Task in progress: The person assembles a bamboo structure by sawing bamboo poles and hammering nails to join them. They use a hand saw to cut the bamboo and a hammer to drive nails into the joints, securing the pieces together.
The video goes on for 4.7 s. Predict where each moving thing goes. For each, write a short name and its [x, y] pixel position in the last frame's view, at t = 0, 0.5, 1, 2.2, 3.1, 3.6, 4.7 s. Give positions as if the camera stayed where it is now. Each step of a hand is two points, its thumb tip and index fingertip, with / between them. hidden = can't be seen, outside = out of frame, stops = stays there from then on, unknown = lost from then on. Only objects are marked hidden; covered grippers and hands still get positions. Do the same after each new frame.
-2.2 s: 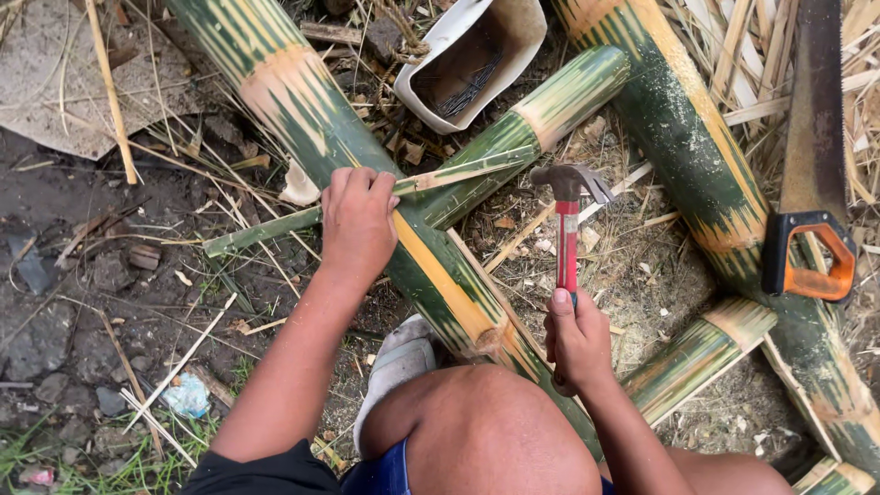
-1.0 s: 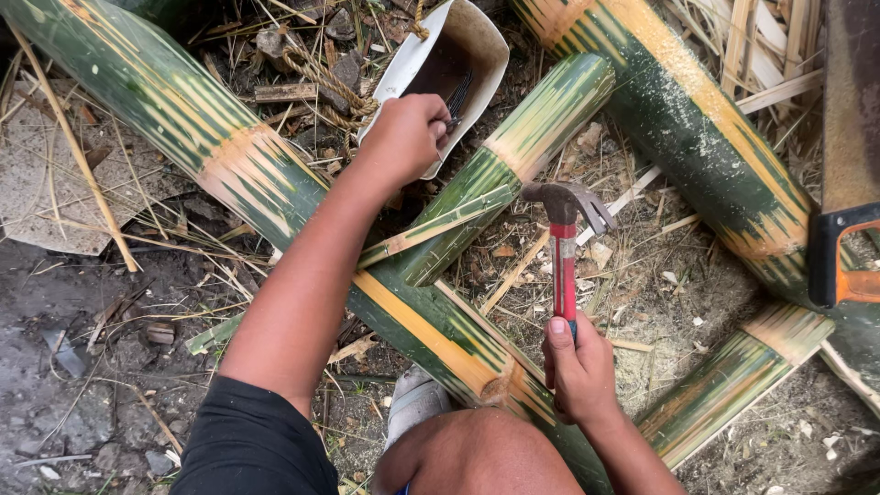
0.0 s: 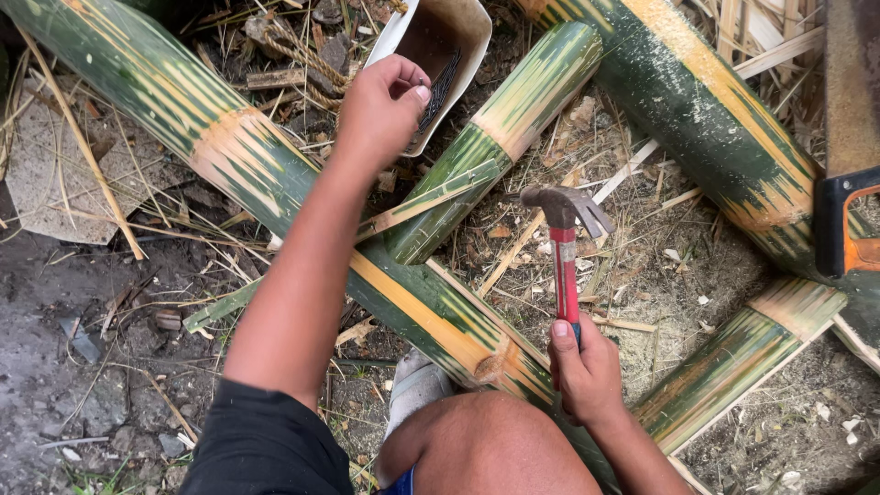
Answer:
red-handled claw hammer: [565, 278] [551, 271] [563, 219] [539, 267] [572, 300] stops
thin bamboo strip: [364, 231] [347, 249] [330, 254] [327, 253] [528, 251] [848, 258] [766, 228]
hand saw with orange and black handle: [853, 117] [853, 117] [853, 117] [853, 117] outside outside hidden
left hand: [426, 93]/[425, 89] [462, 186]/[462, 170] [452, 185]/[450, 173] [459, 184]/[461, 173] [540, 230]/[544, 220] [801, 303]/[811, 294] [709, 194]/[685, 202]
right hand: [561, 324]/[553, 342] [545, 319]/[545, 336] [572, 293]/[591, 247] [540, 317]/[535, 312] [856, 288]/outside [825, 344]/[810, 333] [773, 292]/[745, 282]

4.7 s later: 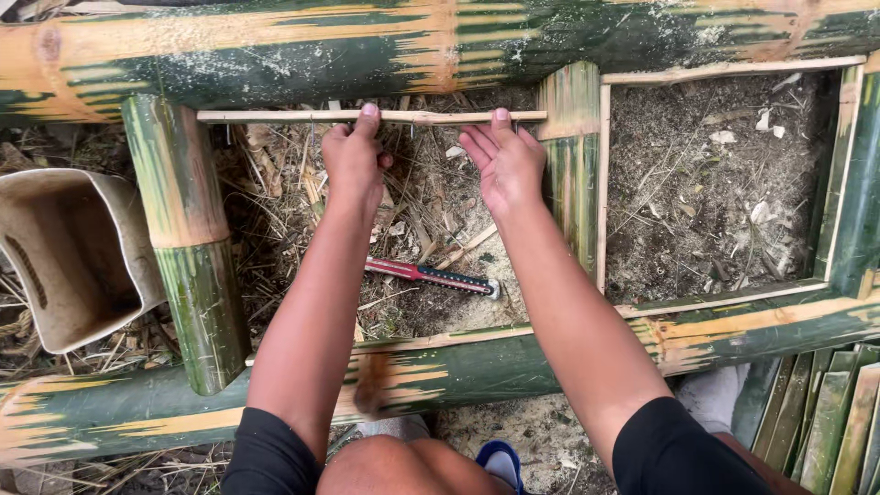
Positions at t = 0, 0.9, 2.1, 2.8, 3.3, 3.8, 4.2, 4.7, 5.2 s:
red-handled claw hammer: [410, 271] [410, 271] [410, 271] [404, 271] [420, 280] [431, 282] [434, 279] [460, 275] [614, 179]
thin bamboo strip: [374, 115] [377, 115] [375, 107] [373, 95] [370, 98] [366, 95] [374, 87] [368, 89] [364, 89]
left hand: [371, 104]/[370, 126] [366, 103]/[368, 124] [362, 100]/[360, 126] [438, 87]/[436, 109] [432, 84]/[430, 101] [431, 80]/[429, 101] [432, 79]/[430, 99] [433, 78]/[430, 97] [437, 82]/[405, 100]
right hand: [504, 109]/[493, 117] [503, 116]/[489, 120] [497, 95]/[483, 103] [428, 276]/[432, 245] [444, 299]/[455, 296] [448, 301]/[459, 285] [450, 300]/[463, 284] [482, 303]/[483, 293] [603, 213]/[575, 218]

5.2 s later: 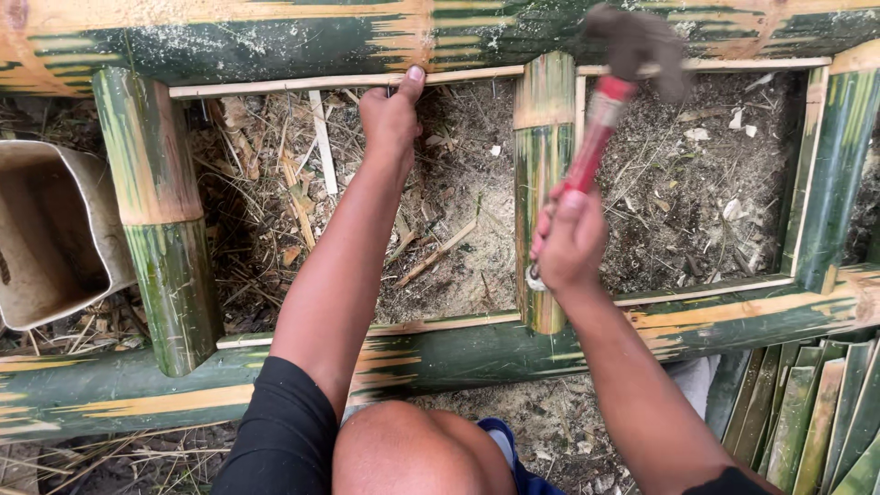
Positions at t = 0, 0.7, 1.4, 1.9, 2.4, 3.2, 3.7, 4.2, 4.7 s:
red-handled claw hammer: [588, 154] [595, 160] [545, 147] [564, 150] [562, 148] [590, 129] [582, 167] [584, 186] [573, 194]
left hand: [418, 71]/[390, 92] [414, 71]/[405, 86] [410, 68]/[409, 86] [410, 70]/[404, 87] [408, 67]/[408, 85] [417, 51]/outside [422, 36]/outside [422, 41]/outside [478, 72]/[457, 19]
right hand: [578, 186]/[552, 195] [582, 190]/[554, 197] [537, 183]/[523, 205] [556, 180]/[532, 196] [553, 181]/[539, 202] [593, 155]/[636, 145] [600, 163]/[637, 136] [598, 169]/[633, 148] [586, 219]/[597, 225]

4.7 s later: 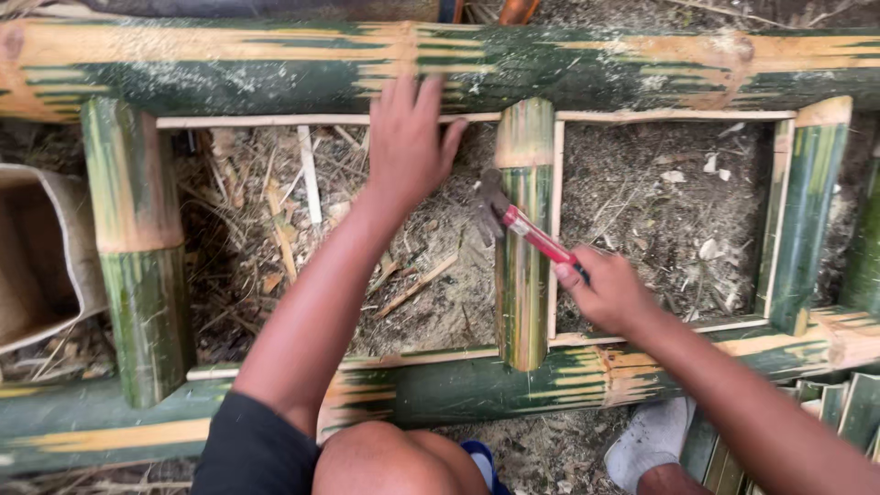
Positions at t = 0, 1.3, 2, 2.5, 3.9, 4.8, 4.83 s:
red-handled claw hammer: [547, 247] [557, 241] [563, 149] [569, 206] [528, 185] [357, 227] [352, 206]
left hand: [457, 128]/[437, 80] [456, 125]/[455, 138] [452, 116]/[449, 129] [450, 114]/[449, 131] [427, 154]/[426, 166] [237, 129]/[253, 153] [238, 130]/[254, 153]
right hand: [561, 269]/[573, 274] [564, 262]/[572, 263] [579, 164]/[627, 152] [585, 187]/[620, 162] [546, 195]/[570, 172] [358, 234]/[391, 219] [360, 230]/[394, 218]

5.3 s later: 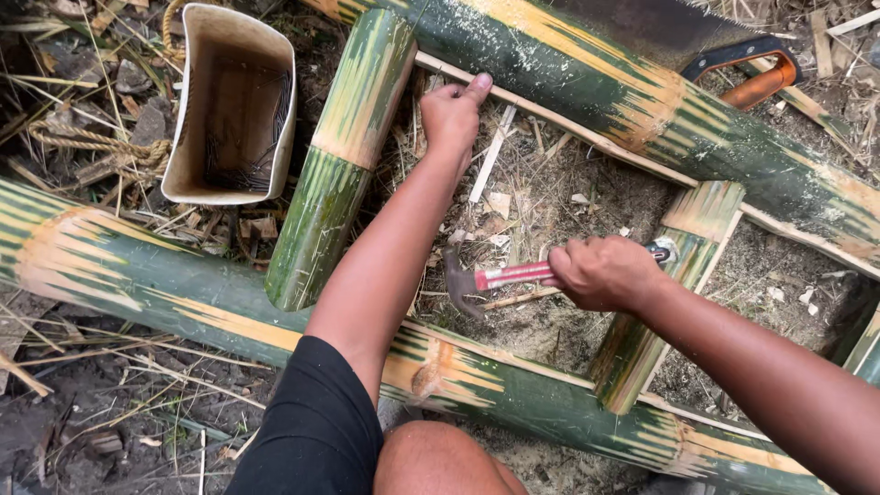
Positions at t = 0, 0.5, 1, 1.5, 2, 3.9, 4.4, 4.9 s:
red-handled claw hammer: [539, 271] [523, 247] [461, 187] [459, 203] [518, 229] [558, 187] [529, 281] [533, 235]
right hand: [551, 254]/[582, 256] [529, 267]/[514, 272] [471, 178]/[457, 186] [470, 199]/[455, 219] [524, 221]/[528, 219] [549, 202]/[574, 206] [527, 262]/[557, 256] [540, 235]/[564, 246]

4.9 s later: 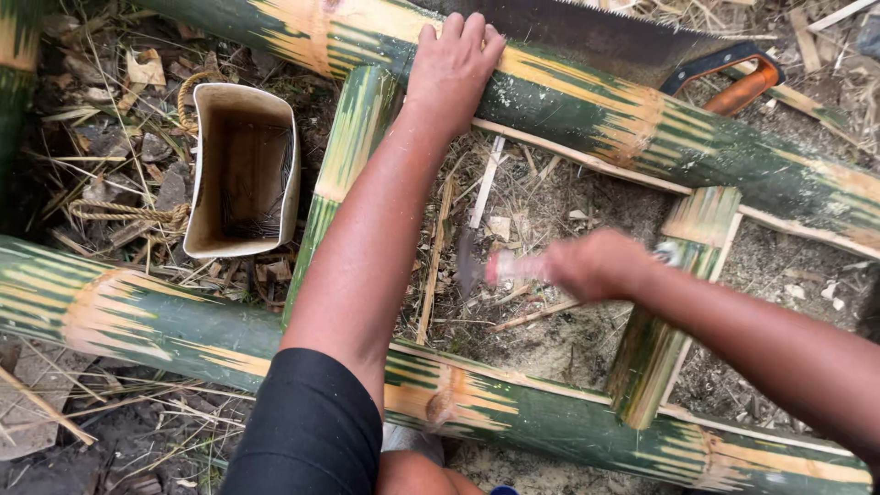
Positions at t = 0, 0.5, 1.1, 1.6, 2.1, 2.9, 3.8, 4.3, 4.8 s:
red-handled claw hammer: [543, 265] [565, 195] [606, 252] [638, 244] [623, 282] [622, 274] [473, 191] [466, 266] [479, 180]
thin bamboo strip: [553, 146] [553, 146] [553, 146] [545, 128] stops
left hand: [459, 91]/[489, 27] [460, 101]/[491, 28] [492, 111]/[488, 51] [559, 126]/[547, 141] [558, 127]/[543, 143] [559, 128]/[544, 139] [342, 124]/[342, 119] [344, 127]/[345, 119] [348, 132]/[347, 125]
right hand: [550, 266]/[574, 274] [553, 216]/[583, 229] [611, 258]/[634, 256] [641, 251]/[668, 264] [640, 290]/[659, 292] [639, 259]/[660, 265] [472, 203]/[502, 213] [468, 244]/[501, 234] [479, 192]/[513, 206]

